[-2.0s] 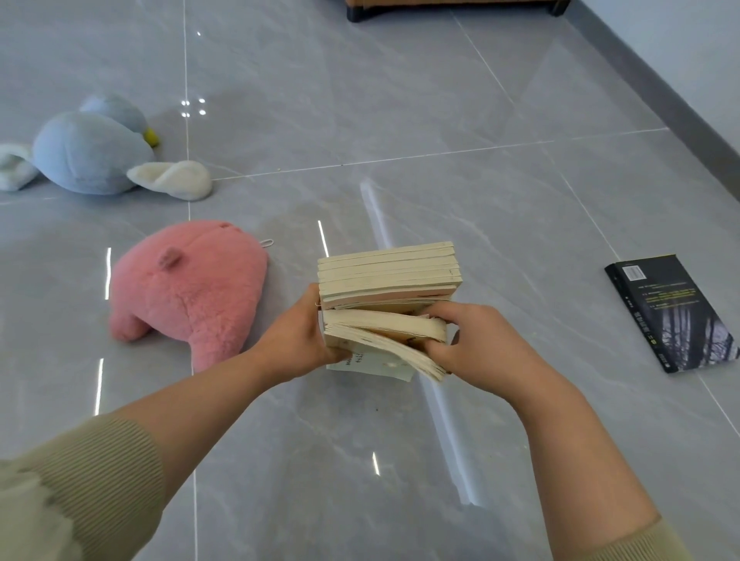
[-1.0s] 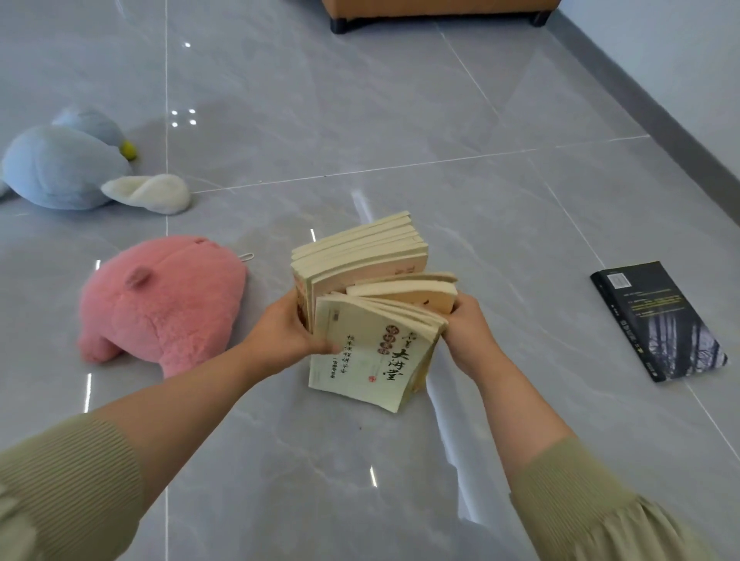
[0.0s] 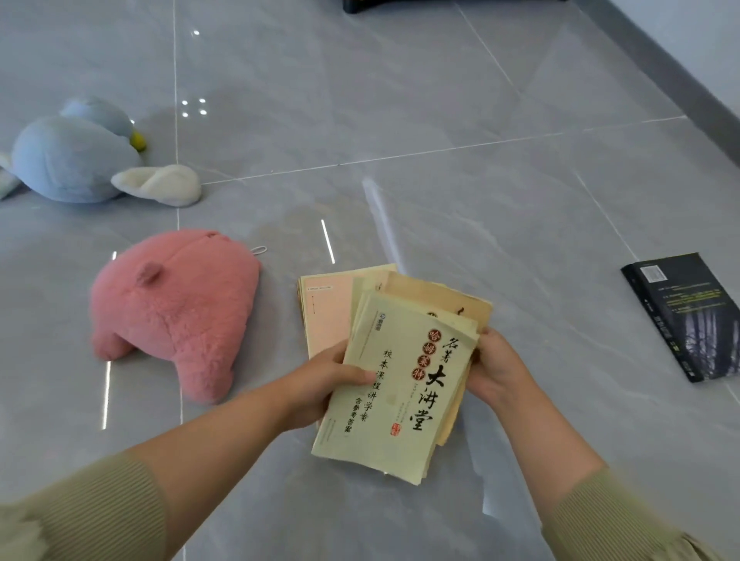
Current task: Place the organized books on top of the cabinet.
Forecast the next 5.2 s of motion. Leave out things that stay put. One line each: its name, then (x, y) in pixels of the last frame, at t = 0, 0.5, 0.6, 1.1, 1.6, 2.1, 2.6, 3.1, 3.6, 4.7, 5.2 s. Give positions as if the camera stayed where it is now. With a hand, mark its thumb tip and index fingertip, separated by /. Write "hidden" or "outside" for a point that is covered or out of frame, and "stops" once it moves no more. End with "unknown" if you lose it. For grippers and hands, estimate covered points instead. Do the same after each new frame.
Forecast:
stack of books with pale green cover: (393, 384) (384, 383) (384, 375) (332, 387) (369, 352) (417, 330) (403, 331) (383, 318) (381, 310) stops
tan paperback book: (449, 318) (456, 297) (474, 308) (460, 366) (444, 389) (468, 392) hidden hidden hidden hidden hidden
left hand: (376, 384)/(386, 357) (374, 360)/(383, 347) (379, 362)/(385, 345) (324, 376)/(336, 354) (359, 351)/(362, 337) (397, 335)/(390, 309) (386, 360)/(385, 305) (365, 374)/(352, 250) (348, 251)/(369, 252) (342, 254)/(336, 292) (363, 349)/(358, 301)
right hand: (442, 336)/(436, 324) (466, 310)/(457, 303) (481, 312)/(472, 302) (489, 335)/(477, 331) (457, 321)/(434, 334) (440, 327)/(440, 290) (405, 358)/(424, 297) (390, 359)/(414, 259) (435, 264)/(411, 268) (388, 349)/(398, 298) (382, 338)/(381, 315)

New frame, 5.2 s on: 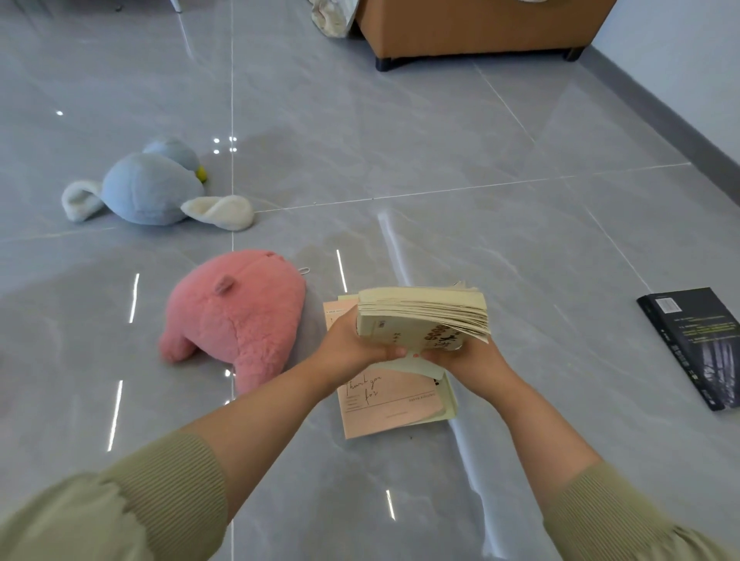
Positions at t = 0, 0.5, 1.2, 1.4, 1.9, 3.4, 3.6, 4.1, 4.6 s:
stack of books with pale green cover: (419, 324) (386, 348) (393, 361) (395, 369) (425, 317) (421, 361) (431, 370) (730, 398) hidden
left hand: (407, 355)/(400, 314) (373, 345)/(363, 339) (382, 362)/(378, 359) (383, 370)/(387, 366) (391, 371)/(395, 320) (405, 334)/(399, 346) (413, 342)/(405, 359) (687, 333)/(665, 367) unknown
right hand: (421, 348)/(423, 326) (402, 329)/(407, 333) (409, 357)/(423, 373) (417, 376)/(421, 389) (450, 364)/(477, 308) (451, 333)/(451, 354) (456, 333)/(458, 364) outside unknown

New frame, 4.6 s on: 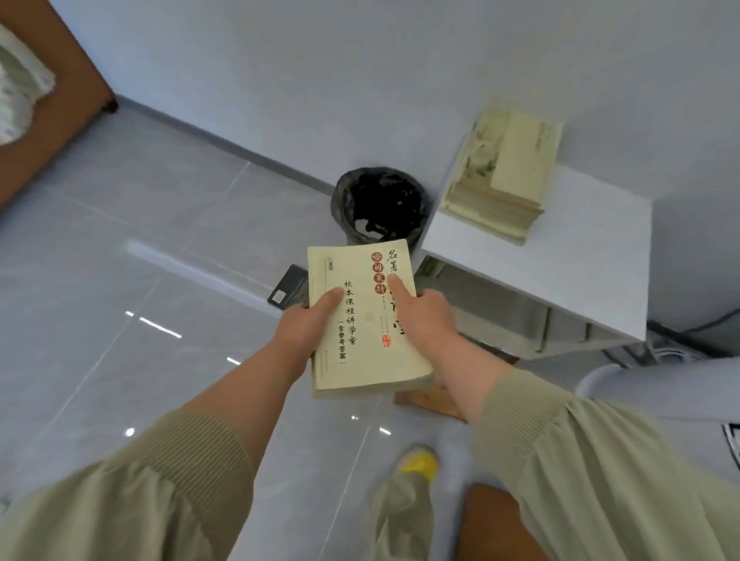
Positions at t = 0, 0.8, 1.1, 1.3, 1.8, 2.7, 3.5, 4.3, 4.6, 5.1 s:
stack of books with pale green cover: (365, 317) (547, 151) (545, 126) (542, 120) (535, 120) (532, 123) (545, 113) (541, 111) (541, 113) (536, 120)
left hand: (340, 290)/(342, 308) (533, 115)/(490, 114) (527, 106)/(495, 108) (521, 106)/(500, 104) (510, 111)/(496, 109) (511, 114)/(493, 132) (522, 104)/(495, 115) (473, 120)/(475, 141) (475, 114)/(501, 157) (466, 121)/(482, 170)
right hand: (389, 272)/(397, 302) (583, 133)/(558, 165) (583, 109)/(557, 143) (577, 105)/(553, 138) (565, 105)/(552, 139) (554, 121)/(541, 152) (562, 125)/(542, 149) (602, 155)/(576, 178) (588, 151)/(537, 157) (590, 144)/(543, 164)

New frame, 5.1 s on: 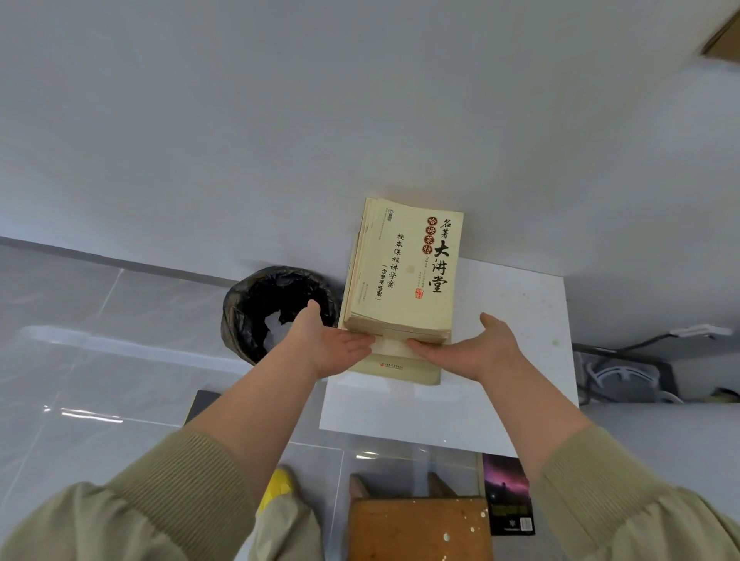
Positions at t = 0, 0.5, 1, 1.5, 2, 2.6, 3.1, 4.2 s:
stack of books with pale green cover: (405, 273) (406, 271) (407, 264) (405, 256) stops
left hand: (320, 296)/(358, 338) (334, 291)/(352, 333) (383, 320)/(372, 251) (379, 320)/(366, 237) (372, 319)/(363, 238) (384, 310)/(368, 230) (369, 203)/(372, 204) (341, 269)/(371, 279)
right hand: (468, 303)/(424, 326) (458, 313)/(432, 344) (404, 329)/(415, 261) (404, 328)/(421, 254) (412, 329)/(426, 262) (412, 314)/(433, 247) (440, 230)/(429, 229) (466, 286)/(429, 286)

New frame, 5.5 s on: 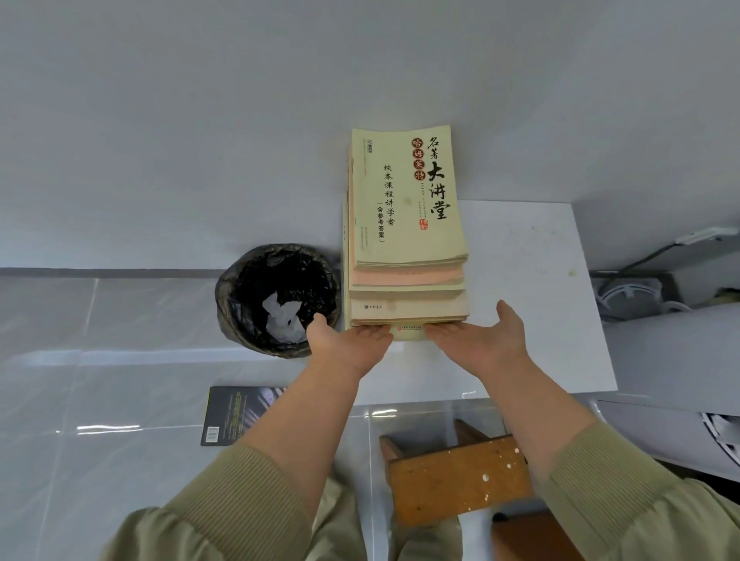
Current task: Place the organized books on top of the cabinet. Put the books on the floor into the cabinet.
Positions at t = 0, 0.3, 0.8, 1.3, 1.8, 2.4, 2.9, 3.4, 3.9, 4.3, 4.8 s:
black paperback book: (239, 415) (239, 415) (239, 415) (239, 415) (239, 415) (239, 415) (256, 443) (275, 451) (322, 433) (371, 435) (379, 421)
left hand: (327, 303)/(378, 317) (344, 309)/(373, 326) (387, 432)/(388, 419) (332, 463)/(339, 447) (275, 441)/(276, 427) (255, 464)/(251, 430) (264, 490)/(263, 450) (276, 490)/(271, 452) (282, 458)/(288, 437) (327, 438)/(344, 446) (351, 430)/(359, 434)
right hand: (488, 290)/(435, 302) (478, 292)/(436, 310) (475, 418)/(466, 417) (385, 440)/(379, 437) (320, 419)/(316, 415) (277, 431)/(277, 431) (278, 448)/(282, 452) (296, 450)/(298, 453) (348, 430)/(352, 442) (392, 430)/(397, 428) (409, 409)/(381, 411)

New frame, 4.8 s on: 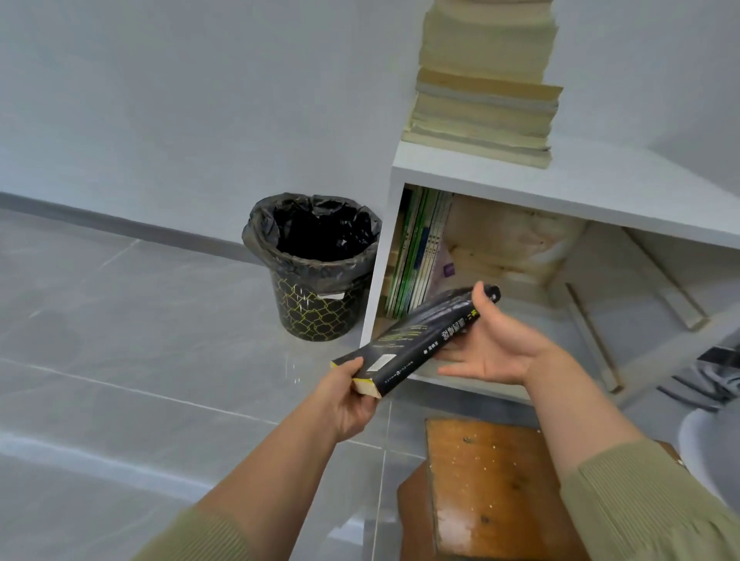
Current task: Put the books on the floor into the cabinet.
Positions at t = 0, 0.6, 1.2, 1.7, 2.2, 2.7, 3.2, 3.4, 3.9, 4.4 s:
black paperback book: (419, 340) (467, 324) (505, 306) (481, 242) (445, 255) (442, 260) (447, 253) stops
left hand: (369, 361)/(381, 371) (418, 326)/(432, 351) (417, 387)/(410, 341) (404, 375)/(414, 334) (404, 367)/(415, 340) (408, 364)/(409, 345) (412, 363)/(410, 342) (413, 363)/(413, 339) (411, 373)/(418, 339) (529, 359)/(534, 360)
right hand: (474, 280)/(425, 316) (485, 324)/(475, 318) (498, 304)/(498, 297) (470, 248)/(487, 225) (430, 270)/(440, 256) (414, 295)/(439, 255) (406, 296)/(437, 253) (395, 288)/(441, 246) (412, 319)/(434, 294) (568, 354)/(581, 363)

